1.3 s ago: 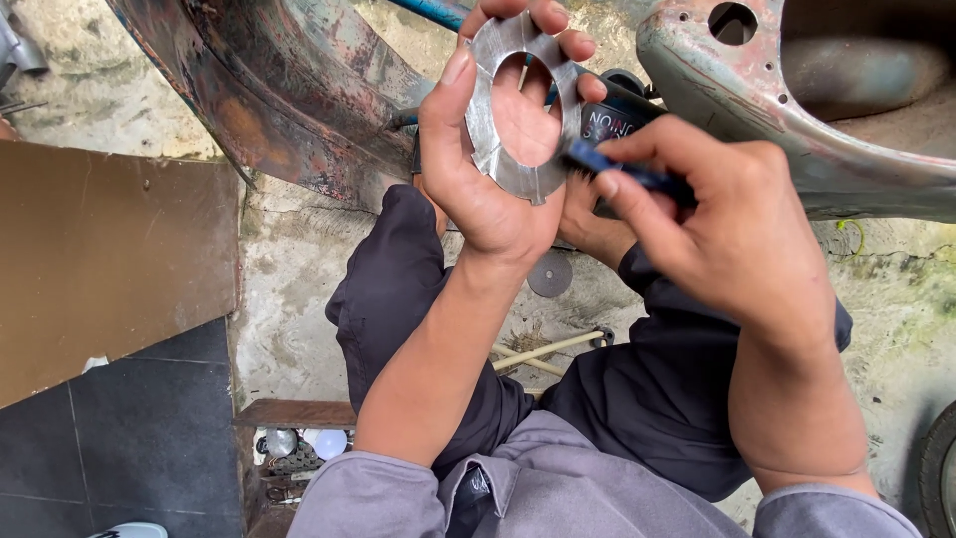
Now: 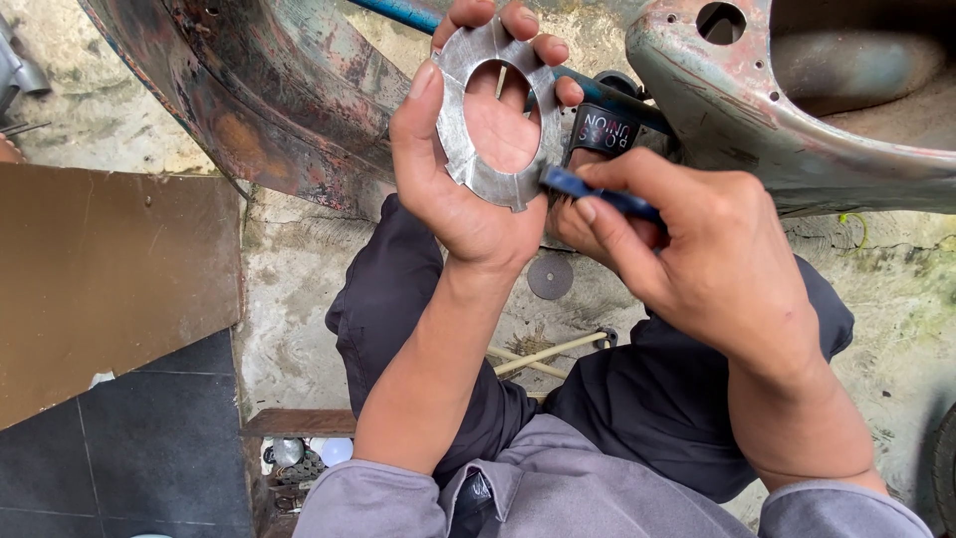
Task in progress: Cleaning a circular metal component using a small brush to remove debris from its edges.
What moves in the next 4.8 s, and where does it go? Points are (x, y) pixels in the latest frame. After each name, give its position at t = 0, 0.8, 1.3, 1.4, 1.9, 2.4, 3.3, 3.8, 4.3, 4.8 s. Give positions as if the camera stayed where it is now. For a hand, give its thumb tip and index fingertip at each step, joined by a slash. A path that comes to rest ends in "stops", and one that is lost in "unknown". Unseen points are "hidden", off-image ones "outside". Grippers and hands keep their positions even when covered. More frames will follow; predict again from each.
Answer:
silver metal ring plate with tabs: (497, 114) (495, 110) (497, 113) (496, 114) (502, 116) (514, 118) (538, 129) (529, 131) (542, 146) (544, 148)
small blue-handled brush: (603, 197) (608, 188) (607, 191) (599, 204) (611, 184) (634, 175) (651, 155) (623, 173) (605, 142) (607, 165)
left hand: (431, 84)/(484, 12) (427, 82)/(480, 9) (431, 85)/(484, 12) (428, 89)/(482, 14) (438, 89)/(492, 17) (448, 91)/(510, 8) (480, 86)/(557, 15) (482, 94)/(538, 19) (536, 135)/(550, 44) (542, 133)/(548, 52)
right hand: (596, 205)/(599, 183) (598, 201)/(602, 183) (596, 203)/(602, 182) (593, 214)/(595, 191) (602, 200)/(607, 175) (624, 194)/(619, 166) (642, 171)/(643, 142) (615, 190)/(617, 166) (594, 166)/(605, 159) (604, 178)/(612, 169)

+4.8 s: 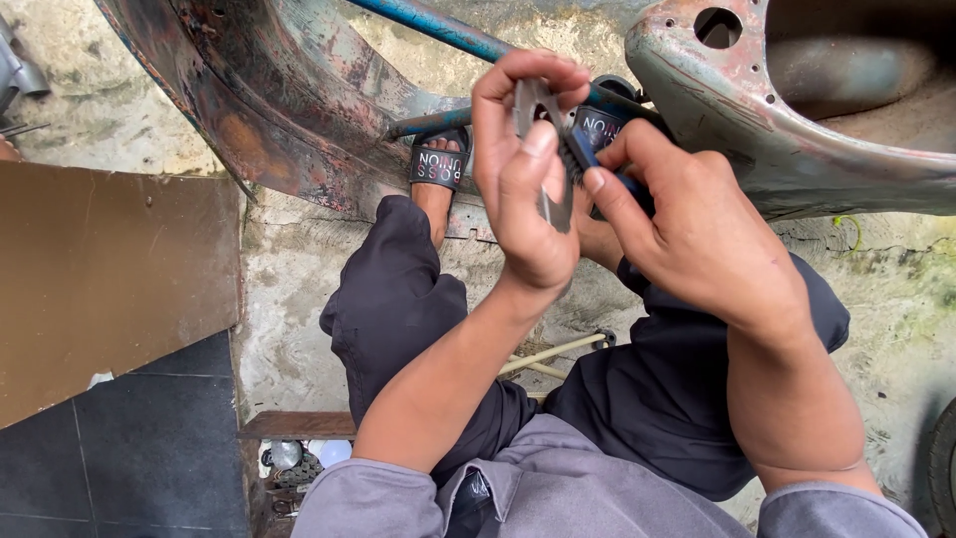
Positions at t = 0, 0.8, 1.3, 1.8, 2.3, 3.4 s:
small blue-handled brush: (606, 170) (613, 175) (617, 145) (609, 143) (605, 175) (609, 171)
left hand: (542, 139)/(548, 60) (534, 138)/(550, 56) (541, 144)/(564, 59) (535, 141)/(558, 63) (517, 134)/(540, 63) (519, 132)/(546, 67)
right hand: (603, 183)/(611, 174) (609, 182)/(615, 177) (608, 171)/(614, 160) (606, 159)/(611, 150) (608, 182)/(610, 170) (607, 181)/(610, 174)

